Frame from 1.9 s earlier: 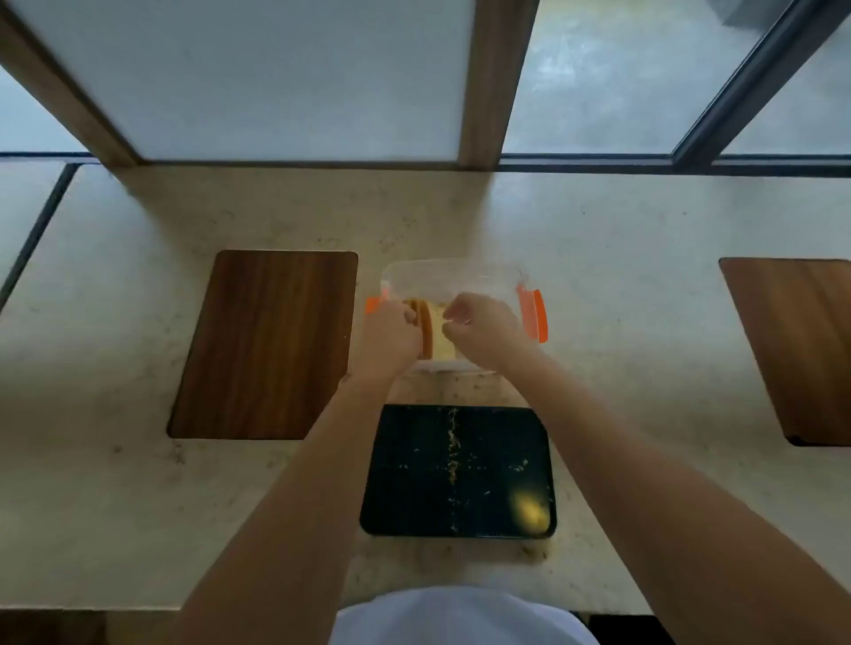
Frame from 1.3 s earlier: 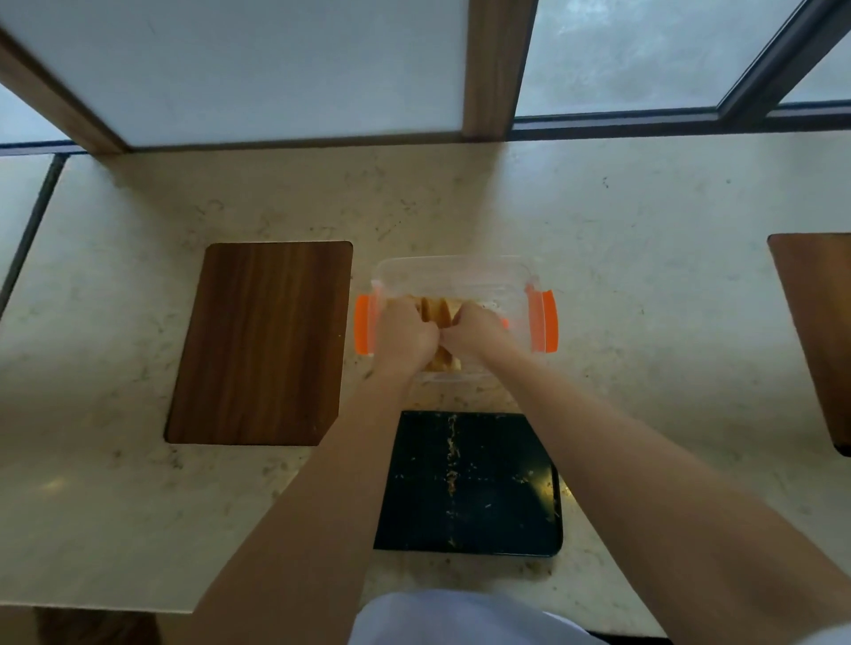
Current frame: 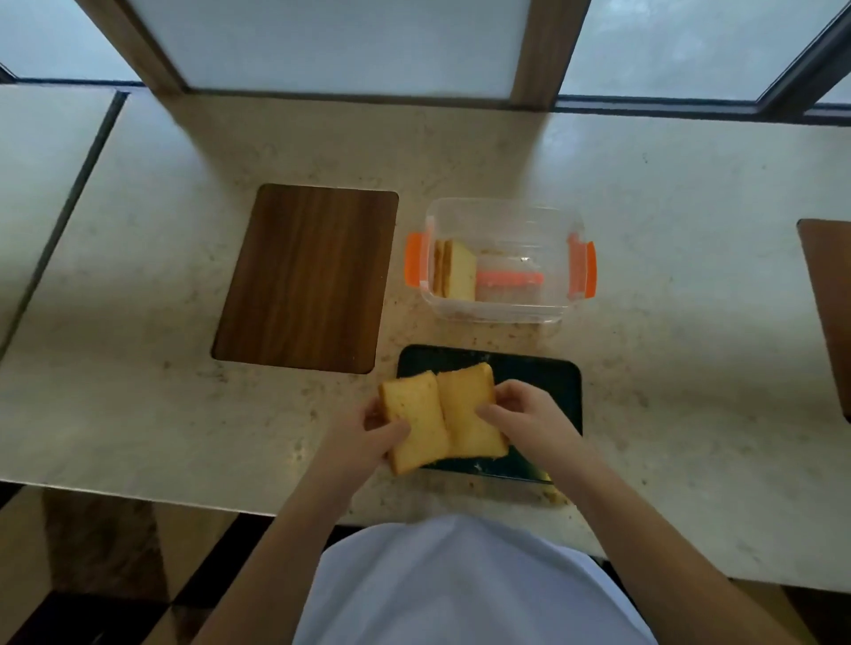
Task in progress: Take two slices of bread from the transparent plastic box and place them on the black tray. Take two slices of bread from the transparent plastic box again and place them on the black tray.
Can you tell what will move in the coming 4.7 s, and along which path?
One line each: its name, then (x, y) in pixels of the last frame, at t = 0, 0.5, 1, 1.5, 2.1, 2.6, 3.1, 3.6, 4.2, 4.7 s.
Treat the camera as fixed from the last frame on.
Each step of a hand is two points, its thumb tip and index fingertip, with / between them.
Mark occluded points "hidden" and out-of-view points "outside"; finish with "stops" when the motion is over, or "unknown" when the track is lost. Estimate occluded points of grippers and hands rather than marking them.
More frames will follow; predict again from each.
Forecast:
pale bread slice: (472, 411) (459, 400) (433, 382) (428, 379) (434, 375) stops
pale bread slice: (415, 422) (383, 440) (369, 436) (375, 425) (387, 416) (473, 421) (468, 417) (436, 437) (432, 437) (441, 435)
left hand: (409, 419)/(406, 396) (379, 440)/(374, 424) (363, 437)/(359, 421) (370, 425)/(364, 410) (380, 417)/(373, 401) (468, 424)/(452, 408) (442, 414)/(439, 400) (408, 429)/(403, 414) (418, 436)/(403, 445) (487, 261)/(484, 253)
right hand: (474, 402)/(475, 396) (458, 386)/(457, 380) (428, 371)/(443, 367) (443, 411)/(432, 355) (433, 383)/(445, 352) (493, 432)/(489, 428) (496, 418)/(500, 406) (465, 448)/(465, 431) (455, 447)/(461, 438) (499, 265)/(496, 269)

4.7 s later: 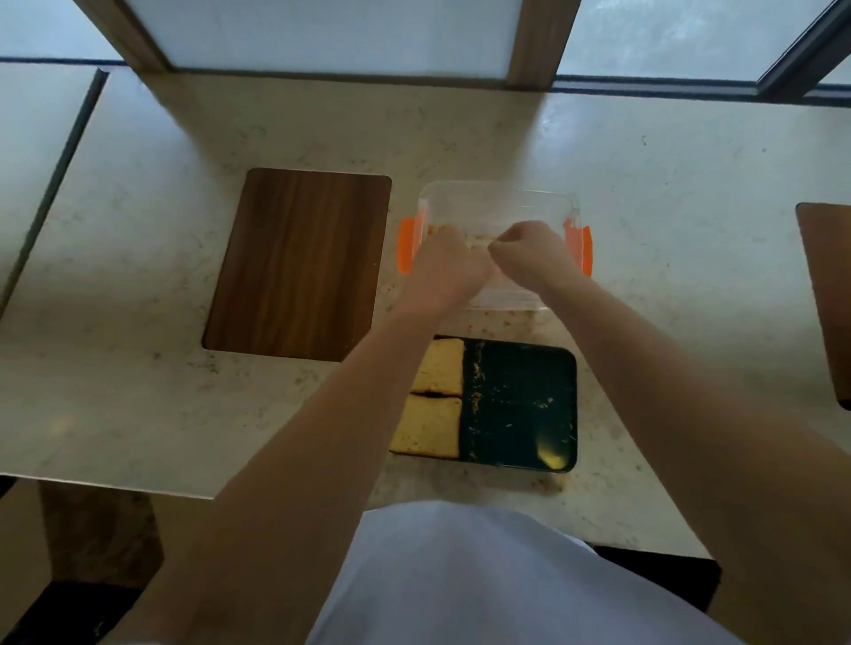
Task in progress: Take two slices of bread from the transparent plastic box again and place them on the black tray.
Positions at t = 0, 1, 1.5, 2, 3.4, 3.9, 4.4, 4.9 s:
brown crust bread slice: (465, 256) (488, 256) (491, 254) (539, 217) (539, 381) stops
pale bread slice: (448, 251) (483, 245) (483, 247) (507, 207) (426, 418) (453, 421) (516, 441) (549, 441)
left hand: (480, 246)/(477, 238) (472, 256)/(478, 262) (481, 269)/(473, 274) (508, 217)/(510, 224) (415, 416)/(415, 395) (438, 412)/(440, 397) (487, 433)/(501, 418) (496, 429)/(491, 408)
right hand: (493, 250)/(491, 255) (481, 249)/(481, 268) (489, 258)/(490, 267) (547, 224)/(540, 223) (527, 395)/(528, 399) (536, 398)/(534, 404) (508, 414)/(506, 394) (559, 416)/(568, 414)

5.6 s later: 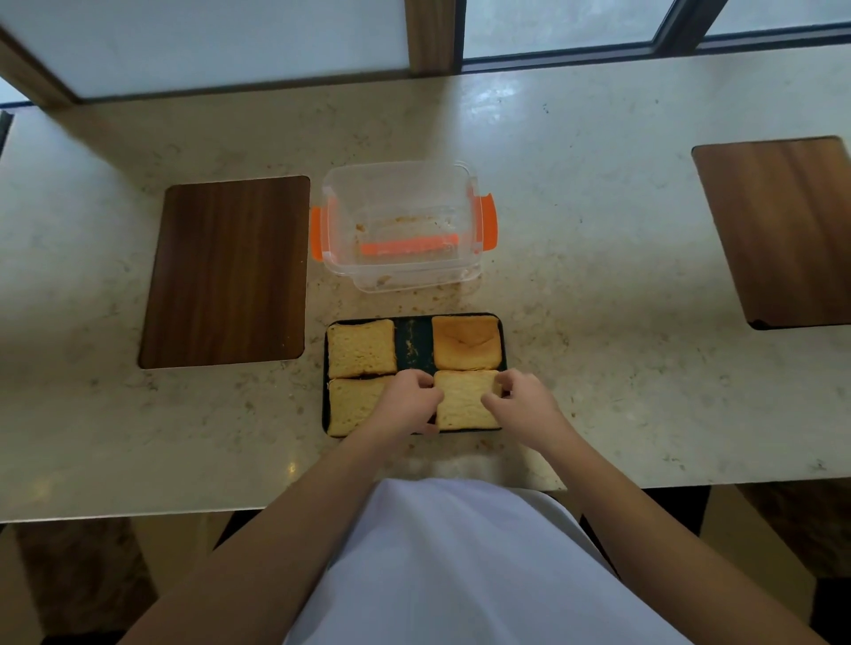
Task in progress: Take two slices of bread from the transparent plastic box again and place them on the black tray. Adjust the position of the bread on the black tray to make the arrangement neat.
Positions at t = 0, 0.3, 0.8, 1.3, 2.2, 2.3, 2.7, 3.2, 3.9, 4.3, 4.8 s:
pale bread slice: (359, 406) (359, 406) (359, 406) (359, 406) (337, 404) (337, 404) (358, 404) (351, 403) stops
left hand: (437, 394)/(428, 375) (442, 395)/(430, 374) (335, 362)/(324, 347) (333, 362)/(342, 357) (329, 393)/(337, 398) (333, 395)/(342, 400) (355, 394)/(348, 378) (351, 353)/(347, 341) (349, 346)/(354, 347) (342, 345)/(347, 351) (362, 337)/(358, 320)
right hand: (486, 393)/(495, 373) (480, 397)/(495, 370) (415, 370)/(420, 358) (377, 363)/(394, 345) (390, 392)/(398, 382) (385, 399)/(393, 389) (401, 399)/(407, 392) (406, 360)/(415, 344) (397, 361)/(406, 355) (387, 362)/(398, 357) (411, 348)/(423, 323)

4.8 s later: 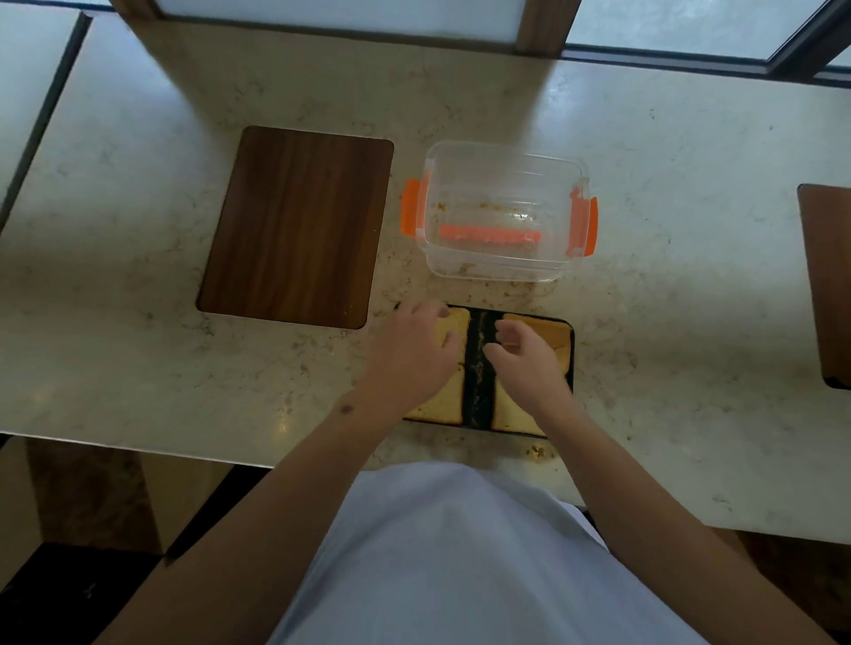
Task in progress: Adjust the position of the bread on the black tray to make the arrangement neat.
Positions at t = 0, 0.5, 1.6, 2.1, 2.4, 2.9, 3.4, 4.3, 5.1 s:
brown crust bread slice: (544, 343) (537, 346) (518, 344) (518, 344) (518, 344) (518, 344) (517, 344) (526, 345) (531, 345)
left hand: (452, 326)/(446, 306) (520, 356)/(506, 325) (505, 382)/(495, 362) (511, 405)/(498, 380) (502, 399)/(490, 382) (492, 363)/(485, 346) (493, 353)/(493, 340) (509, 356)/(509, 348) (498, 357)/(505, 357)
right hand: (487, 343)/(499, 319) (554, 369)/(568, 345) (551, 383)/(560, 364) (548, 407)/(558, 389) (535, 403)/(541, 391) (545, 373)/(554, 357) (536, 363)/(542, 351) (545, 369)/(553, 354) (554, 369)/(566, 356)

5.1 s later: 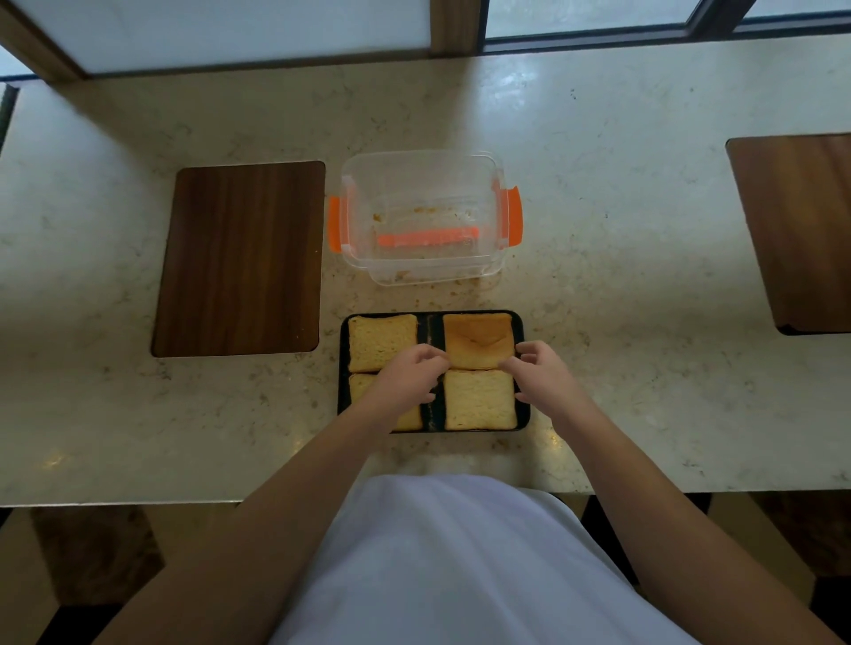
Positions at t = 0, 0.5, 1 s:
left hand: (444, 358)/(451, 356) (393, 381)/(402, 378) (421, 399)/(425, 363)
right hand: (499, 361)/(515, 346) (465, 368)/(473, 355) (438, 384)/(447, 364)

